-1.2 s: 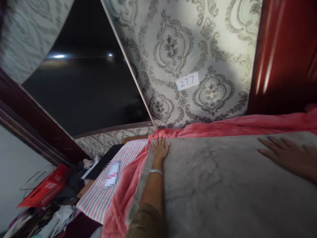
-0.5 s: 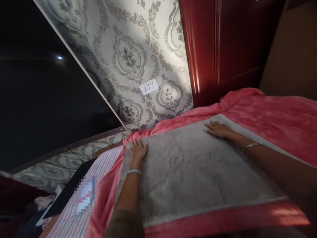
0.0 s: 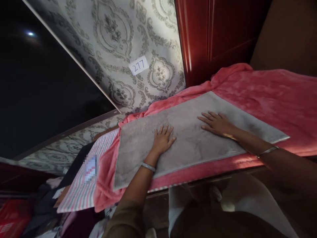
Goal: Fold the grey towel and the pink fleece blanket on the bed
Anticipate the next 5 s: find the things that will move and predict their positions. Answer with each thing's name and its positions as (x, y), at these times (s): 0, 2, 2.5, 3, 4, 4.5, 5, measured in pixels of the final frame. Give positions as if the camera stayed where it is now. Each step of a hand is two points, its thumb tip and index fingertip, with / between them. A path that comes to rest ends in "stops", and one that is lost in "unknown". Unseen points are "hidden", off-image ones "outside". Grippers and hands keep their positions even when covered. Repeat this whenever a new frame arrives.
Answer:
left hand: (175, 138)/(173, 128) (118, 180)/(117, 172) (115, 179)/(116, 173) (146, 152)/(144, 143) (183, 133)/(179, 125) (147, 127)/(142, 122) (147, 127)/(143, 121)

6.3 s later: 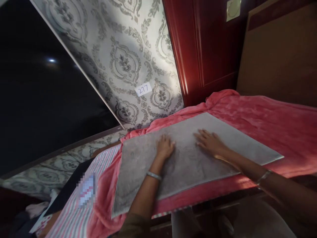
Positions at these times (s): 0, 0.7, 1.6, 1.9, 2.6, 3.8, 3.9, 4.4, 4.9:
left hand: (171, 143)/(167, 138) (185, 158)/(180, 147) (180, 173)/(173, 159) (170, 173)/(164, 161) (155, 177)/(149, 165) (154, 160)/(151, 153) (153, 156)/(151, 152) (154, 145)/(150, 140) (153, 143)/(150, 138)

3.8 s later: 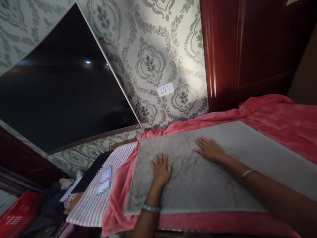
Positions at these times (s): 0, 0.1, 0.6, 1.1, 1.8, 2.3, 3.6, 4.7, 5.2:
grey towel: (206, 165) (206, 165) (206, 165) (206, 165) (206, 165) (206, 165) (206, 165) (219, 167) (220, 168)
left hand: (170, 164)/(167, 156) (170, 159)/(167, 154) (171, 147)/(167, 141) (170, 146)/(166, 140) (173, 157)/(171, 151) (208, 196)/(200, 175) (130, 197)/(130, 188) (136, 199)/(130, 211) (136, 203)/(132, 207)
right hand: (196, 149)/(194, 142) (201, 143)/(202, 137) (188, 141)/(187, 135) (238, 134)/(241, 129) (276, 162)/(277, 150) (229, 196)/(219, 177) (239, 201)/(223, 179) (240, 201)/(225, 182) (243, 205)/(227, 189)

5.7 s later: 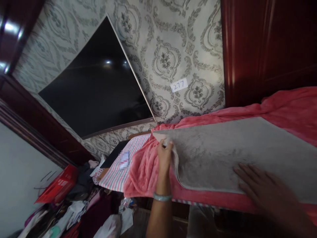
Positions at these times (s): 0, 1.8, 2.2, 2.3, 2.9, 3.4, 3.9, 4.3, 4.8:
grey towel: (228, 155) (236, 156) (238, 158) (237, 157) (236, 157) (239, 156) stops
left hand: (174, 142)/(172, 141) (222, 186)/(227, 173) (233, 183)/(236, 180) (231, 181)/(236, 179) (239, 184)/(235, 186) (240, 185)/(237, 184) (222, 175)/(221, 164) (224, 183)/(219, 163) (227, 184)/(221, 169)
right hand: (242, 187)/(232, 171) (205, 131)/(201, 121) (205, 126)/(207, 122) (203, 126)/(206, 121) (206, 126)/(206, 119) (206, 127)/(207, 122) (200, 130)/(200, 121) (200, 137)/(201, 131) (201, 150)/(197, 143)

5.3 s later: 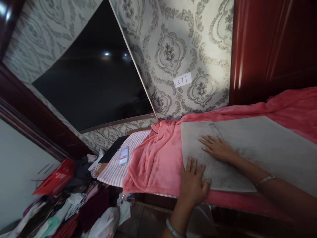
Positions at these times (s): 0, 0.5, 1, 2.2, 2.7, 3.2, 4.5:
left hand: (209, 182)/(205, 166) (210, 186)/(205, 173) (194, 164)/(195, 155) (196, 132)/(190, 126) (211, 129)/(206, 124) unknown
right hand: (203, 148)/(198, 140) (199, 160)/(192, 150) (200, 174)/(193, 164) (196, 171)/(188, 157) (210, 177)/(203, 162) (216, 183)/(208, 163) outside/(303, 165)

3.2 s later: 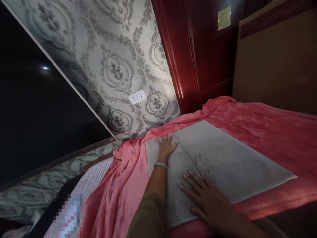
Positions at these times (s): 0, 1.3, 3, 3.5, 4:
grey towel: (206, 165) (206, 165) hidden (185, 165) (185, 165)
right hand: (191, 208)/(178, 187) (253, 178)/(239, 163) unknown

